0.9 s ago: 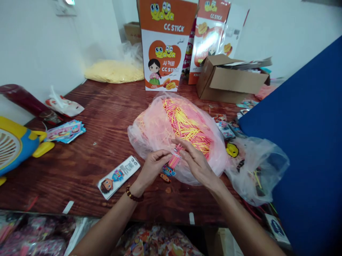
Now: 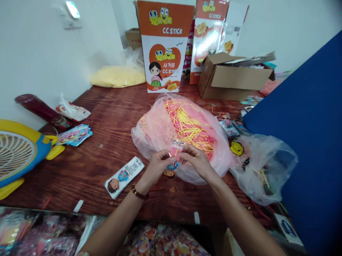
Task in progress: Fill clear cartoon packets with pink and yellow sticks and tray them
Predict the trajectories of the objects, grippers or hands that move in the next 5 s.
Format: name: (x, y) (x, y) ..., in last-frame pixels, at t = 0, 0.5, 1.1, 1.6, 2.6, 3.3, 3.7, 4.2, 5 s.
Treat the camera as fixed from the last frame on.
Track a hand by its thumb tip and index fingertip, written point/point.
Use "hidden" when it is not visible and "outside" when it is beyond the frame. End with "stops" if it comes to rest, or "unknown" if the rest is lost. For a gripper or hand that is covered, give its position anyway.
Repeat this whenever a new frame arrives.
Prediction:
clear cartoon packet: (174, 159) (159, 170) (140, 184) (158, 176) stops
clear cartoon packet: (125, 177) (125, 177) (125, 177) (125, 177) (126, 175) (121, 171) (135, 166) (146, 171) (192, 152)
bunch of pink sticks: (175, 153) (162, 161) (146, 175) (157, 167) stops
left hand: (179, 158)/(177, 158) (166, 169)/(165, 165) (145, 178)/(144, 179) (140, 167)/(140, 162) (124, 163)/(124, 162) (120, 158)/(120, 157) (133, 159)/(131, 156) (144, 162)/(141, 160) (192, 140)/(190, 144)
right hand: (179, 153)/(181, 155) (164, 160)/(167, 164) (172, 159)/(170, 161) (200, 152)/(198, 151) (205, 143)/(203, 145) (202, 143)/(201, 141) (204, 142)/(200, 142) (203, 140)/(204, 144) (188, 152)/(189, 154)

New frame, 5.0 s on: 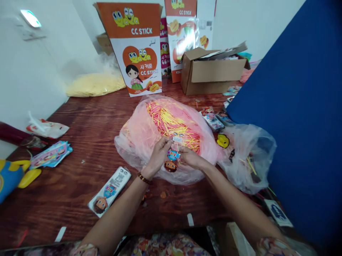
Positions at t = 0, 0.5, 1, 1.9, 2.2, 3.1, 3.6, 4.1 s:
clear cartoon packet: (173, 154) (156, 158) (157, 177) (159, 179) (160, 178) (156, 171) (141, 175) (143, 186)
bunch of pink sticks: hidden (180, 153) (181, 147) (169, 153) (177, 145) (157, 164) (146, 167) (146, 178)
left hand: (173, 141)/(172, 145) (153, 154)/(150, 155) (161, 162)/(158, 167) (159, 168)/(157, 178) (158, 169)/(158, 176) (152, 164)/(155, 164) (137, 169)/(141, 168) (141, 177)/(144, 177)
right hand: (171, 155)/(173, 156) (177, 155)/(176, 155) (176, 147)/(176, 147) (167, 156)/(168, 160) (173, 141)/(171, 140) (162, 161)/(157, 154) (153, 165)/(154, 168) (189, 145)/(186, 145)

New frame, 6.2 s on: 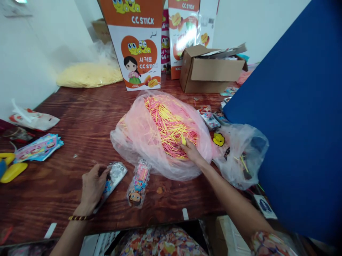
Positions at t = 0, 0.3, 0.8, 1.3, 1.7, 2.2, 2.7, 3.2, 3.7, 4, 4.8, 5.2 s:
clear cartoon packet: (109, 184) (107, 184) (105, 185) (101, 186) (118, 180) (154, 179) (158, 177) (160, 170) (162, 162) (160, 158) (150, 160) (150, 163)
bunch of mostly yellow sticks: (183, 140) (187, 138) (185, 141) (183, 144) (184, 142) (168, 150) (184, 139) (172, 147) (167, 155) (164, 154) (153, 152) (154, 155)
left hand: (110, 168)/(108, 170) (107, 168)/(106, 169) (106, 168)/(105, 170) (103, 168)/(102, 169) (119, 165)/(118, 166) (162, 160)/(159, 164) (162, 160)/(158, 169) (162, 158)/(162, 164) (165, 152)/(167, 153) (159, 149)/(161, 148) (143, 148)/(148, 143) (152, 160)/(151, 161)
right hand: (179, 145)/(179, 144) (182, 142)/(181, 143) (181, 150)/(177, 151) (178, 148)/(178, 146) (180, 144)/(179, 144) (166, 155)/(168, 158) (180, 136)/(177, 135) (165, 148)/(162, 147) (170, 142)/(161, 139) (177, 128)/(169, 125) (156, 150)/(157, 154) (154, 152)/(159, 154)

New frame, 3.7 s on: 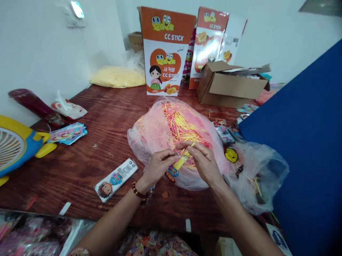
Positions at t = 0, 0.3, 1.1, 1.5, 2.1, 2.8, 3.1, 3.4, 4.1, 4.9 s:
clear cartoon packet: (176, 166) (172, 163) (159, 164) (159, 168) (151, 177) (158, 183) stops
bunch of mostly yellow sticks: (181, 161) (178, 159) (168, 155) (168, 158) (156, 165) (151, 172) stops
left hand: (180, 157)/(181, 159) (175, 153)/(177, 153) (161, 149)/(165, 146) (167, 163)/(165, 163) (154, 174)/(155, 171) (142, 173)/(140, 163) (124, 167)/(120, 160) (123, 167)/(120, 163) (124, 165)/(122, 164) (118, 162)/(116, 163)
right hand: (187, 148)/(179, 144) (199, 136)/(191, 133) (173, 154)/(173, 157) (171, 155)/(174, 158) (165, 162)/(167, 166) (202, 153)/(200, 155) (194, 150)/(192, 150) (189, 149)/(187, 149) (190, 153)/(190, 148) (191, 154)/(191, 152)

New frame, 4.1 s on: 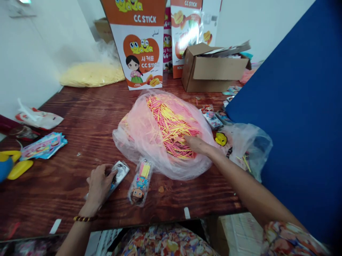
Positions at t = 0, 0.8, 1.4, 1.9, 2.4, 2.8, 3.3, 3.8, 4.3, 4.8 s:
clear cartoon packet: (110, 181) (105, 185) (131, 180) (164, 170) (164, 172) (169, 167) (171, 161) (168, 154) (157, 147) (152, 141)
bunch of pink and yellow sticks: hidden (184, 142) (183, 143) (186, 137) (179, 143) (193, 131) (177, 143) (173, 147) (164, 141) (161, 136)
left hand: (114, 169)/(112, 168) (105, 168)/(104, 168) (133, 164)/(131, 164) (170, 154)/(167, 158) (171, 154)/(169, 160) (173, 153)/(173, 160) (174, 149)/(175, 151) (173, 143)/(174, 143) (161, 133)/(166, 136) (157, 131)/(163, 131)
right hand: (181, 144)/(180, 139) (181, 145)/(182, 143) (181, 145)/(180, 145) (181, 141)/(180, 140) (176, 147)/(179, 149) (191, 128)/(189, 126) (181, 136)/(174, 134) (175, 134)/(170, 134) (172, 131)/(165, 131) (168, 125)/(165, 124)

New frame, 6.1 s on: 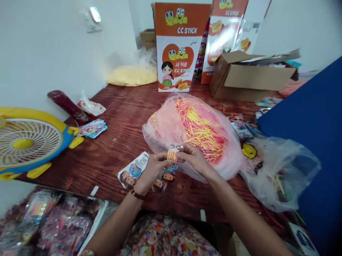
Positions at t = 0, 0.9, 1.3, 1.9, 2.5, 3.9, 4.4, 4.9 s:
clear cartoon packet: (171, 163) (168, 170) (167, 170) (168, 169) (169, 169) (161, 174) stops
bunch of pink and yellow sticks: (172, 156) (170, 163) (170, 164) (171, 164) (171, 164) (165, 165) stops
left hand: (176, 160)/(176, 159) (174, 168)/(173, 167) (172, 168)/(172, 168) (172, 170)/(172, 170) (173, 170)/(173, 167) (141, 160)/(137, 156) (141, 158)/(140, 157) (136, 155)/(133, 155)
right hand: (176, 154)/(178, 155) (177, 153)/(176, 154) (176, 153)/(176, 158) (177, 158)/(176, 161) (176, 152)/(177, 153) (213, 138)/(211, 139) (204, 133)/(200, 132) (204, 133)/(200, 133)

